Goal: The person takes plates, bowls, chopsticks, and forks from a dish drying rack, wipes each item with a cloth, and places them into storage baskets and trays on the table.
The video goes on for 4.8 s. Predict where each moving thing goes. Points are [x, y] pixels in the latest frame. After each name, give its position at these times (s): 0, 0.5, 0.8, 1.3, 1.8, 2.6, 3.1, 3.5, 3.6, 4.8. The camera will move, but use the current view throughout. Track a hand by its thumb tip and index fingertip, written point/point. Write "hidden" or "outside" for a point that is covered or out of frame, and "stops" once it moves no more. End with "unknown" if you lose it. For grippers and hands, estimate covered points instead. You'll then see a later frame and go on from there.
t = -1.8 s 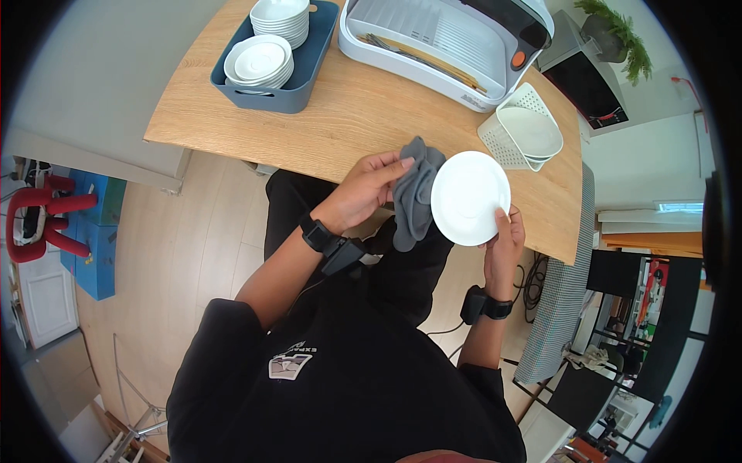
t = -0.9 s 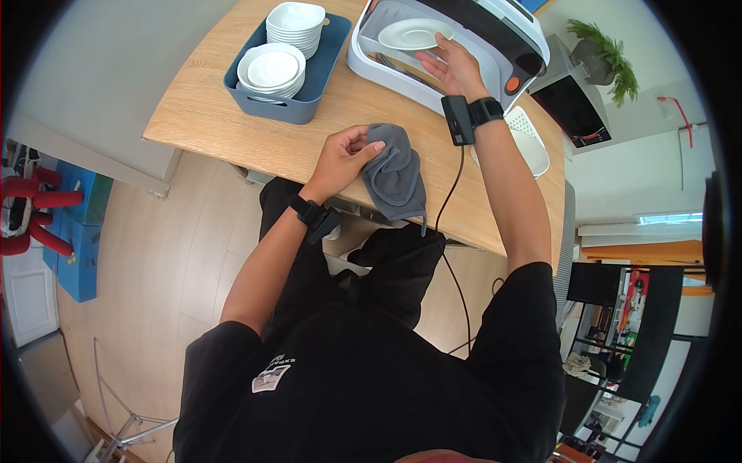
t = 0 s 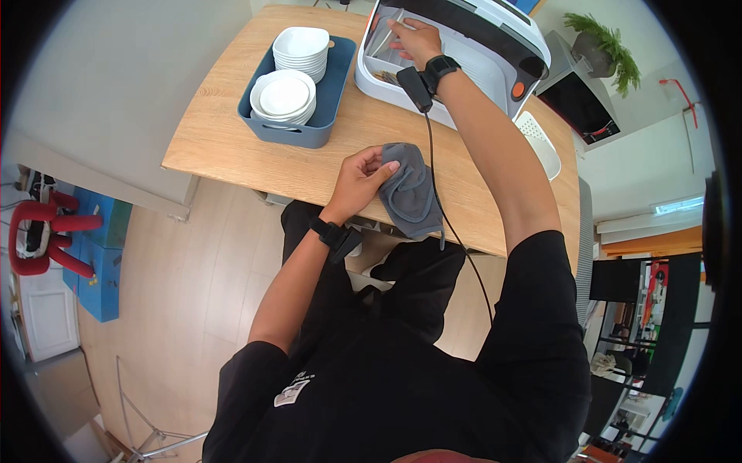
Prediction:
large round white plate: [546, 159] [546, 159] [546, 159] [546, 159] [546, 159] [567, 180] [538, 239] [523, 244] [522, 244] [508, 245]
gray cloth: [409, 188] [414, 187] [418, 215] [426, 198] [417, 192] [417, 196] [425, 187] stops
left hand: [396, 166]/[398, 152] [396, 164]/[398, 148] [386, 169]/[383, 152] [392, 167]/[385, 139] [394, 165]/[388, 140] [385, 168]/[380, 146] [392, 160]/[379, 146] [219, 139]/[241, 163] [85, 407]/[95, 360] [333, 129]/[333, 109]
right hand: [388, 24]/[403, 23] [387, 44]/[403, 32] [352, 161]/[351, 156] [407, 123]/[418, 127] [558, 169]/[557, 191] [589, 185]/[578, 186] [563, 246]/[548, 241] [547, 257]/[533, 249] [545, 257]/[532, 250] [533, 257]/[518, 249]

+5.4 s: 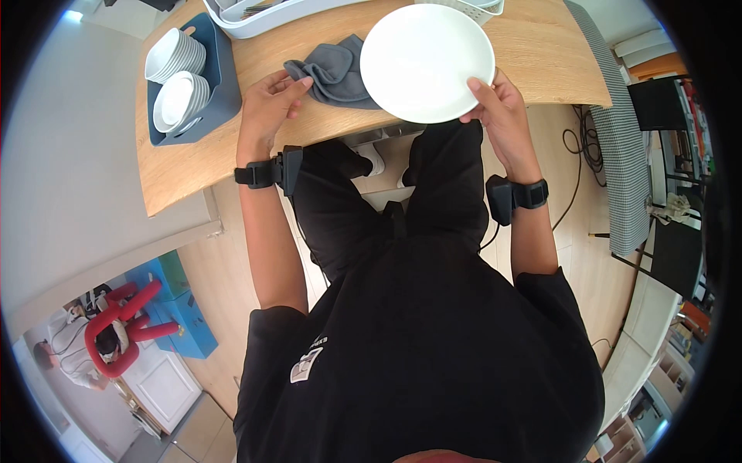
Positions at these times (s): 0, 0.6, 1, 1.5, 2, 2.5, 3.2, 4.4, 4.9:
large round white plate: [427, 64] [421, 72] [414, 87] [421, 97] [424, 101] [419, 87] [446, 108] [468, 83] [443, 118]
gray cloth: [336, 73] [349, 69] [386, 45] [404, 66] [366, 52] [421, 66] [369, 59] [443, 171] [385, 66]
left hand: [310, 81]/[288, 74] [347, 68]/[340, 60] [390, 57]/[370, 37] [444, 103]/[441, 77] [394, 73]/[385, 50] [449, 101]/[438, 74] [368, 70]/[364, 51] [411, 107]/[431, 94] [378, 88]/[398, 74]
right hand: [473, 79]/[463, 76] [465, 87]/[453, 74] [459, 96]/[442, 81] [468, 102]/[447, 89] [466, 120]/[455, 91] [462, 98]/[446, 80] [512, 93]/[492, 79] [528, 52]/[502, 45] [488, 67]/[466, 64]

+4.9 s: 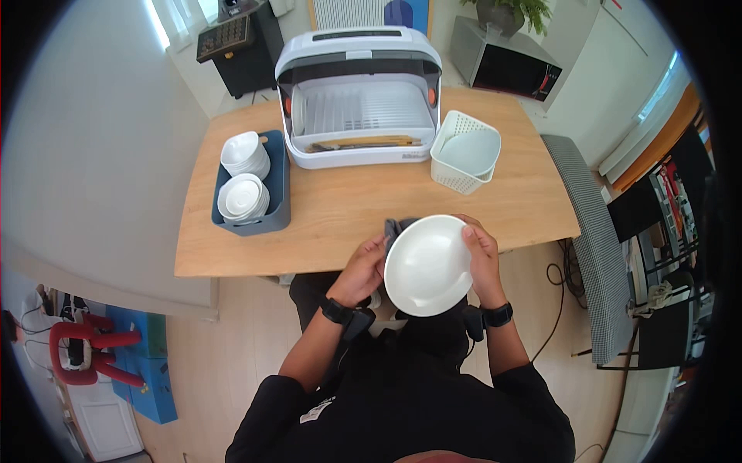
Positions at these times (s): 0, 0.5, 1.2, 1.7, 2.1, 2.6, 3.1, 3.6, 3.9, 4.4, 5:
large round white plate: [430, 265] [439, 252] [433, 260] [427, 246] [412, 201] [336, 104] [320, 101] [311, 107] stops
gray cloth: [397, 229] [395, 275] [436, 320] [374, 254] [343, 221] [352, 224] [350, 224] [351, 223] [354, 224] stops
left hand: [389, 240]/[403, 231] [390, 254]/[407, 245] [419, 276]/[429, 259] [359, 240]/[373, 231] [321, 221]/[320, 209] [331, 226]/[326, 213] stops
right hand: [466, 228]/[451, 225] [476, 223]/[461, 222] [474, 228]/[458, 225] [472, 240]/[456, 233] [460, 201]/[445, 191] [354, 95]/[352, 88] [322, 87]/[329, 76] [304, 92]/[309, 82] [305, 94]/[310, 86] [461, 131]/[461, 134] [487, 156]/[496, 178]

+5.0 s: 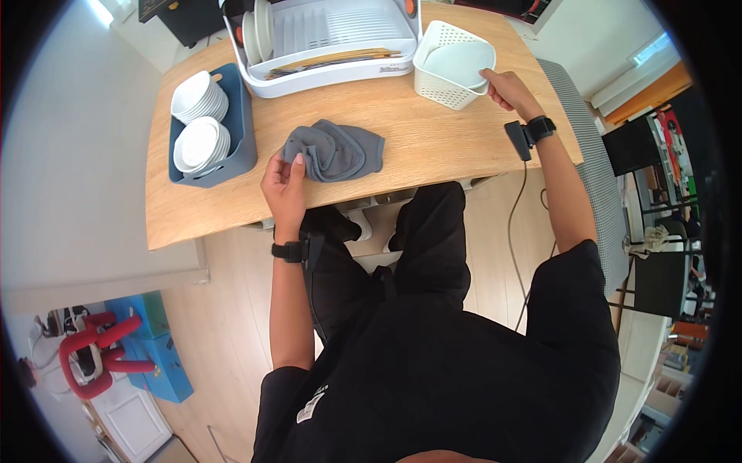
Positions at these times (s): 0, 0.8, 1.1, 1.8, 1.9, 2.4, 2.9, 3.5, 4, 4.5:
pale blue square plate: [459, 65] [505, 66] [474, 127] [401, 178] [398, 180] [408, 173] [417, 168] [419, 165] [421, 178] [427, 210]
gray cloth: [334, 150] [335, 152] [332, 152] [337, 146] [355, 152] [387, 141] [391, 127] [411, 148] [366, 132] [425, 141]
left hand: [299, 156]/[294, 144] [298, 154]/[296, 145] [294, 159]/[292, 145] [334, 155]/[322, 136] [361, 161]/[348, 139] [393, 157]/[388, 137] [418, 150]/[421, 131] [433, 186]/[442, 165] [377, 146]/[370, 128] [410, 173]/[416, 159]
right hand: [480, 68]/[492, 92] [537, 85]/[531, 100] [510, 151]/[496, 154] [437, 203]/[423, 196] [430, 206]/[416, 194] [434, 201]/[422, 198] [434, 198]/[424, 192] [448, 189]/[433, 187] [460, 201]/[444, 197] [484, 184]/[469, 179]

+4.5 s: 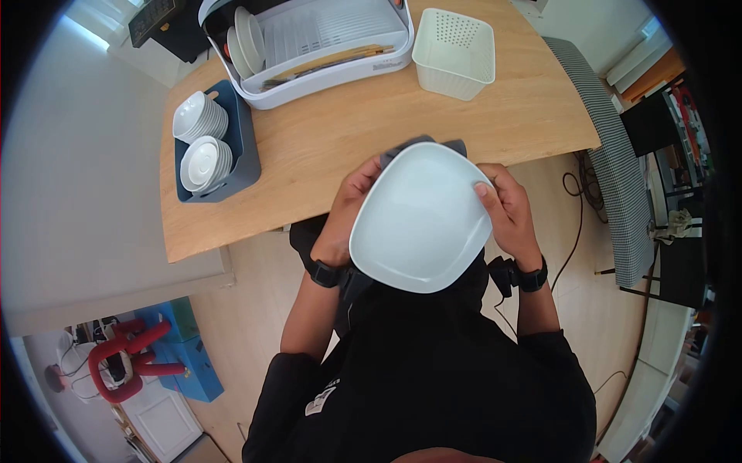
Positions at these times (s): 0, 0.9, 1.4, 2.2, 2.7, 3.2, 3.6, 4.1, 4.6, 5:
pale blue square plate: [421, 218] [450, 187] [421, 234] [461, 199] [434, 246] [498, 154] [481, 164] [491, 202] [498, 212] [511, 183]
gray cloth: [415, 144] [378, 198] [453, 163] [389, 182] [404, 199] [418, 215] [395, 166] [411, 189] [457, 212] [458, 241]
left hand: [400, 180]/[408, 163] [366, 201]/[381, 178] [411, 209]/[416, 181] [375, 200]/[390, 171] [446, 221]/[463, 195] [403, 204]/[418, 180] [406, 178]/[393, 150] [404, 177]/[412, 152] [464, 211]/[477, 181] [456, 213]/[474, 195]
right hand: [484, 184]/[470, 178] [516, 166]/[504, 160] [479, 186]/[468, 186] [514, 168]/[504, 167] [485, 197]/[470, 187] [546, 162]/[532, 152] [538, 177]/[523, 176] [535, 185]/[514, 175] [521, 183]/[490, 173] [540, 175]/[516, 165]

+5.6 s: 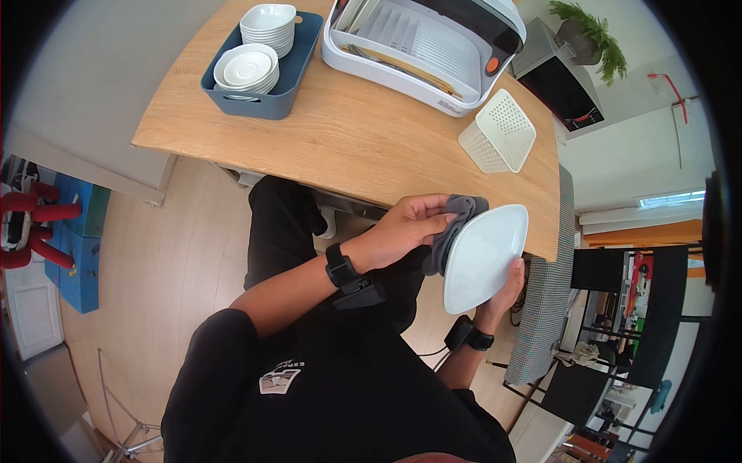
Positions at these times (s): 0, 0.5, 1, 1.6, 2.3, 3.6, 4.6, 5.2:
pale blue square plate: [486, 258] [460, 275] [489, 247] [475, 227] [460, 220] [431, 189] [458, 215] [468, 238]
gray cloth: [451, 228] [446, 242] [441, 254] [425, 205] [418, 162] [436, 177] [415, 155] [456, 188]
left hand: [456, 215]/[470, 209] [462, 251]/[479, 241] [448, 229]/[464, 226] [424, 184]/[435, 175] [427, 192]/[437, 168] [457, 227]/[469, 208] [411, 152]/[414, 135] [451, 198]/[466, 194]
right hand: [523, 260]/[504, 256] [513, 253]/[492, 248] [524, 251]/[507, 241] [513, 248]/[499, 229] [506, 250]/[495, 229] [474, 233]/[466, 216] [505, 246]/[485, 241] [496, 239]/[480, 226]

